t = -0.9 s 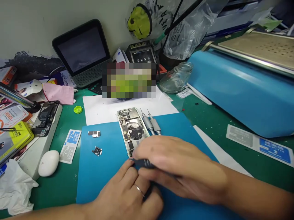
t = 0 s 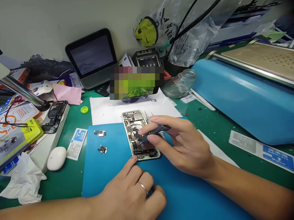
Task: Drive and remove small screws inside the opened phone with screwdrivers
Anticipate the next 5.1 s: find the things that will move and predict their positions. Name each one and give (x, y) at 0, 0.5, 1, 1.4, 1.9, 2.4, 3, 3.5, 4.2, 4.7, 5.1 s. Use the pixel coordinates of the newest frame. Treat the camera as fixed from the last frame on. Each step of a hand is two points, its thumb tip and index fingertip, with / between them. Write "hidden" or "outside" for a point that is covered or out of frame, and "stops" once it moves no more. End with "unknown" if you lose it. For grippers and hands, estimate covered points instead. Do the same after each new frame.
slim gray precision screwdriver: (153, 133) (139, 143) (132, 149) (132, 149) (136, 150) (136, 152) (133, 152) (131, 154) (134, 147) (137, 142) (132, 142)
left hand: outside/(159, 189) outside/(160, 191) outside/(159, 190) outside/(157, 189) (162, 198)/(155, 188) (163, 196)/(153, 189) (160, 192)/(153, 189) (159, 193)/(154, 188) outside/(157, 190) outside/(159, 191) outside/(156, 186)
right hand: (149, 136)/(147, 121) (142, 146)/(135, 134) (137, 150)/(129, 145) (136, 149)/(128, 143) (135, 150)/(126, 142) (138, 148)/(127, 143) (137, 148)/(127, 143) (134, 149)/(127, 140) (138, 150)/(132, 132) (142, 142)/(140, 122) (136, 145)/(130, 125)

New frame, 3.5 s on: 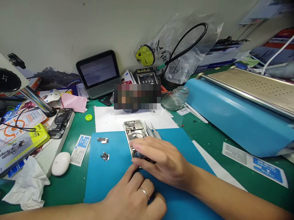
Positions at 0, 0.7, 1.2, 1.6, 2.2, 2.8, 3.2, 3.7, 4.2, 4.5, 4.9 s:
slim gray precision screwdriver: (138, 155) (140, 150) (140, 146) (138, 146) (144, 142) (151, 139) (170, 125) (175, 125) (167, 140) (162, 145) (162, 145)
left hand: (161, 202)/(155, 197) outside/(159, 199) outside/(160, 199) outside/(157, 195) (164, 209)/(157, 193) outside/(158, 195) outside/(160, 197) outside/(160, 198) outside/(160, 198) outside/(160, 199) outside/(161, 200)
right hand: (137, 156)/(132, 145) (141, 157)/(137, 139) (144, 149)/(143, 130) (139, 152)/(135, 133) (141, 147)/(137, 129) (145, 143)/(144, 126) (161, 124)/(175, 129) (169, 119)/(178, 124) (159, 131)/(163, 137) (159, 136)/(161, 135) (158, 135)/(159, 136)

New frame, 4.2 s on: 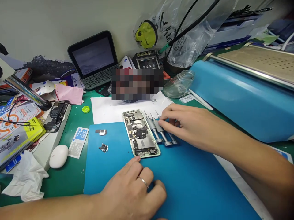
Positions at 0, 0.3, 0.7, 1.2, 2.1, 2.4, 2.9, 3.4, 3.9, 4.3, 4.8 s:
slim gray precision screwdriver: (167, 129) (162, 135) stops
gray precision screwdriver with silver cap: (160, 130) (158, 126) (161, 126) (164, 122) (168, 112) (189, 129) (173, 116) hidden hidden hidden (216, 108)
right hand: (158, 121)/(163, 127) (158, 126)/(160, 125) (158, 126)/(159, 126) (159, 121)/(160, 123) (160, 114)/(155, 103) (177, 106)/(168, 102) (156, 122)/(155, 106) (172, 116)/(164, 113) (278, 88)/(209, 128) (273, 92)/(219, 131) (183, 111)/(198, 128)

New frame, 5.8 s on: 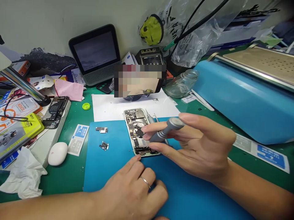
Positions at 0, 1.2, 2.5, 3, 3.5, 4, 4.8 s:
gray precision screwdriver with silver cap: (162, 133) (149, 144) (149, 147) (156, 147) (166, 150) (162, 145) (160, 144)
left hand: outside/(159, 186) outside/(161, 188) outside/(161, 193) (163, 211)/(159, 185) (175, 219)/(156, 179) outside/(157, 182) outside/(168, 197)
right hand: (151, 144)/(175, 118) (143, 151)/(146, 132) (142, 150)/(147, 136) (145, 149)/(152, 142) (147, 149)/(150, 142) (142, 149)/(149, 139) (150, 146)/(153, 138)

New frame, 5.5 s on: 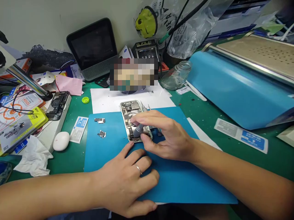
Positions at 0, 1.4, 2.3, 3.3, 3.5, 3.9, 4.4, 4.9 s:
gray precision screwdriver with silver cap: (139, 130) (138, 126) (148, 116) (148, 114) (148, 115) (147, 116) stops
left hand: (158, 205)/(155, 175) (158, 204)/(156, 173) (158, 204)/(155, 169) (160, 203)/(156, 168) (159, 204)/(155, 167) (160, 208)/(154, 165) (155, 206)/(152, 163) (155, 206)/(152, 163)
right hand: (140, 133)/(135, 123) (134, 133)/(135, 118) (140, 122)/(145, 106) (139, 123)/(143, 108) (139, 121)/(144, 107) (139, 121)/(142, 107) stops

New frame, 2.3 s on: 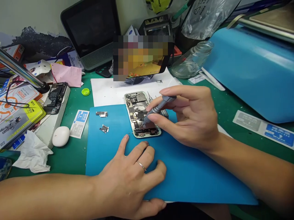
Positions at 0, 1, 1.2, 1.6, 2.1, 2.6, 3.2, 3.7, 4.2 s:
gray precision screwdriver with silver cap: (158, 108) (158, 106) (158, 107) (156, 108) (155, 106) (155, 107) (181, 85) (191, 72) (173, 91)
left hand: (165, 202)/(162, 166) (168, 202)/(163, 165) (166, 202)/(162, 164) (167, 207)/(161, 162) (160, 203)/(158, 159) (160, 203)/(158, 159) (162, 205)/(159, 160) (165, 204)/(157, 159) (161, 202)/(158, 157)
right hand: (147, 115)/(157, 96) (146, 116)/(153, 99) (146, 115)/(153, 97) (146, 114)/(151, 97) (146, 114)/(150, 97) (146, 114)/(149, 98) (161, 93)/(178, 64) (174, 77)/(180, 71) (169, 91)/(163, 94)

